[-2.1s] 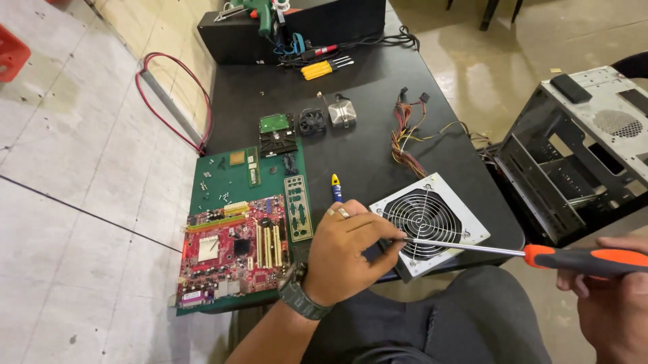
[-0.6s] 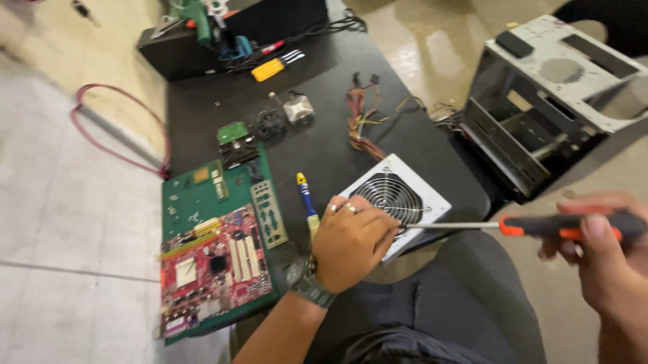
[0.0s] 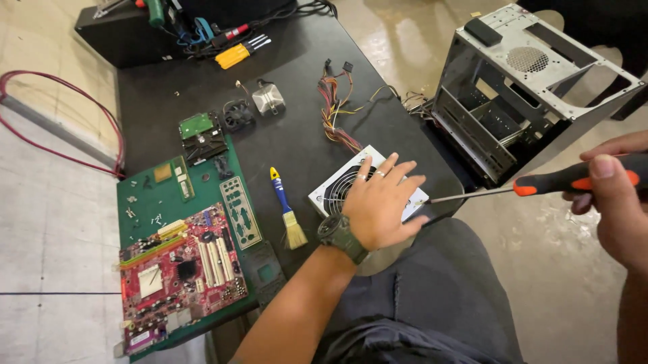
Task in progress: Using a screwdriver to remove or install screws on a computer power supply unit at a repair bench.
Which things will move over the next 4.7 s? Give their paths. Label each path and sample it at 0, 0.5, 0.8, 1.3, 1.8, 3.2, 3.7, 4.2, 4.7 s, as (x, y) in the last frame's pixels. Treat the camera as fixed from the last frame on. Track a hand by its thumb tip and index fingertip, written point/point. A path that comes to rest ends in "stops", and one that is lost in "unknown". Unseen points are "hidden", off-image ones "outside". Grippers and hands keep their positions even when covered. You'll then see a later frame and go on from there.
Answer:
orange and black screwdriver: (523, 187) (510, 178) (508, 179) (482, 174) (466, 178) (467, 183) (473, 180) (445, 183) (439, 183)
small screw: (426, 202) (425, 200) (425, 202) (417, 196) (411, 198) hidden hidden hidden hidden
left hand: (423, 220)/(422, 181) (420, 208)/(424, 195) (421, 208)/(423, 194) (422, 207)/(424, 193) stops
right hand: (602, 154)/(589, 154) (566, 139)/(569, 135) (556, 140)/(561, 139) (515, 148)/(529, 139) (487, 154)/(505, 142) (484, 192)/(504, 162) (502, 184)/(538, 156) (458, 189)/(486, 151) (459, 184)/(492, 160)

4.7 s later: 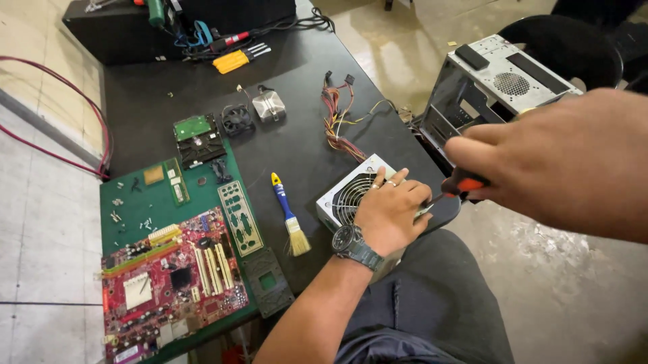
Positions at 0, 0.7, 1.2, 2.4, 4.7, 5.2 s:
orange and black screwdriver: (451, 188) (456, 185) (459, 182) (460, 190) hidden (464, 186)
left hand: (427, 213)/(423, 205) (427, 215)/(424, 203) (427, 214)/(424, 202) (426, 216)/(424, 204) (422, 184)/(430, 191) (427, 219)/(424, 206)
right hand: (470, 189)/(501, 168) (467, 183)/(507, 154) (482, 178)/(507, 155) (457, 181)/(516, 163) unknown

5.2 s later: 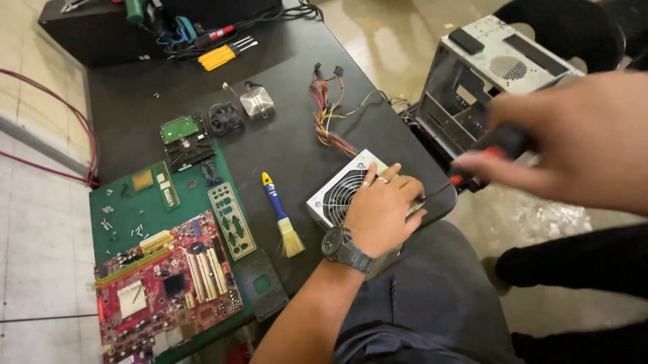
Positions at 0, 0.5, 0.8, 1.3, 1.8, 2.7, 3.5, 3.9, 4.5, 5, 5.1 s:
orange and black screwdriver: (458, 179) (587, 168) (499, 154) hidden hidden (427, 104) (456, 140) (449, 206) (418, 241) (422, 245) (423, 243)
left hand: (422, 212)/(419, 200) (421, 206)/(418, 205) (350, 206)/(347, 193) (144, 227)/(146, 222) (143, 205)/(139, 209) (159, 205)/(159, 203) (221, 209)/(222, 199) (285, 228)/(294, 221) (290, 235)/(306, 236) stops
right hand: (469, 165)/(520, 149) (601, 176)/(589, 175) (528, 168)/(498, 154) unknown

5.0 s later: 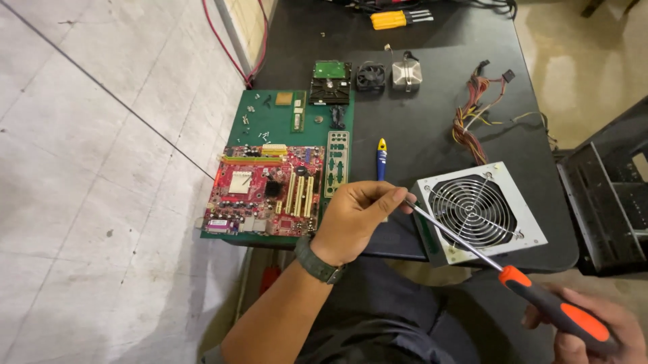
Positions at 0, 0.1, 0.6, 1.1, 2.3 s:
orange and black screwdriver: (510, 276) (502, 280) (497, 295) (473, 280) (631, 229)
small screw: (409, 202) (405, 202) (400, 211) (395, 195) (540, 143)
left hand: (401, 192)/(412, 199) (400, 193)/(410, 201) (401, 198)/(403, 213) (392, 185)/(401, 198) (504, 203)/(490, 169)
right hand: (566, 327)/(563, 291) (565, 312)/(536, 297) (547, 356)/(548, 319) (509, 354)/(516, 301) outside

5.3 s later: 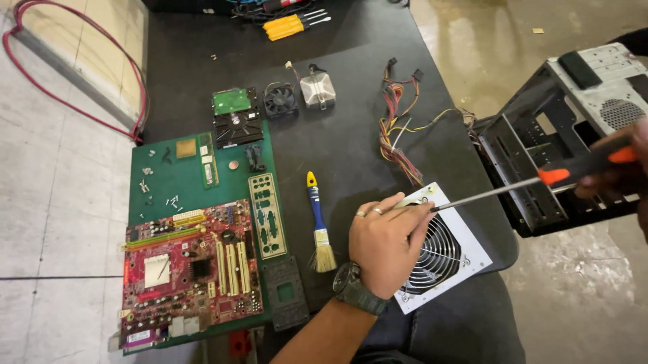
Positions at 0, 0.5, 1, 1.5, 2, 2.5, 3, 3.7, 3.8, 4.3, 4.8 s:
orange and black screwdriver: (550, 177) (550, 175) (551, 173) (519, 166) (491, 165) (474, 164) (473, 169) (474, 180) (467, 177) (472, 185) (467, 189)
small screw: (433, 209) (437, 201) (441, 192) (436, 191) (432, 190) (426, 189) (428, 189) hidden hidden hidden hidden
left hand: (430, 217)/(434, 207) (437, 218)/(433, 200) (444, 222)/(433, 197) (442, 224)/(435, 198) (440, 225)/(436, 197) (439, 225)/(434, 201) (440, 224)/(431, 202) (437, 200)/(435, 185) stops

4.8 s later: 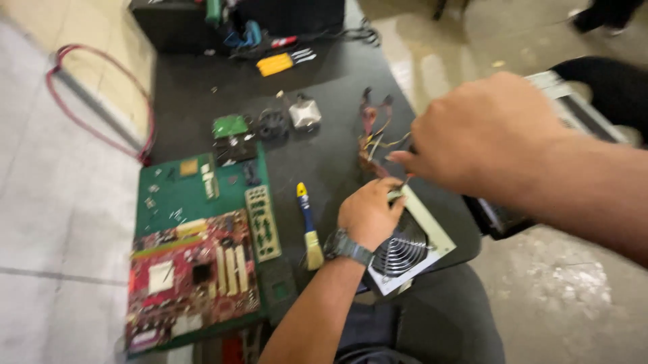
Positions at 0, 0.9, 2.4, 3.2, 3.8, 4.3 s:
orange and black screwdriver: (411, 175) (397, 177) (427, 159) (423, 159) (438, 152) (442, 154)
left hand: (404, 196)/(401, 185) (404, 194)/(402, 184) (403, 196)/(400, 186) (407, 195)/(388, 196) stops
right hand: (395, 158)/(449, 158) (388, 164)/(440, 164) (445, 147)/(466, 120) (446, 144)/(449, 116) (446, 116)/(495, 128) (458, 127)/(488, 115)

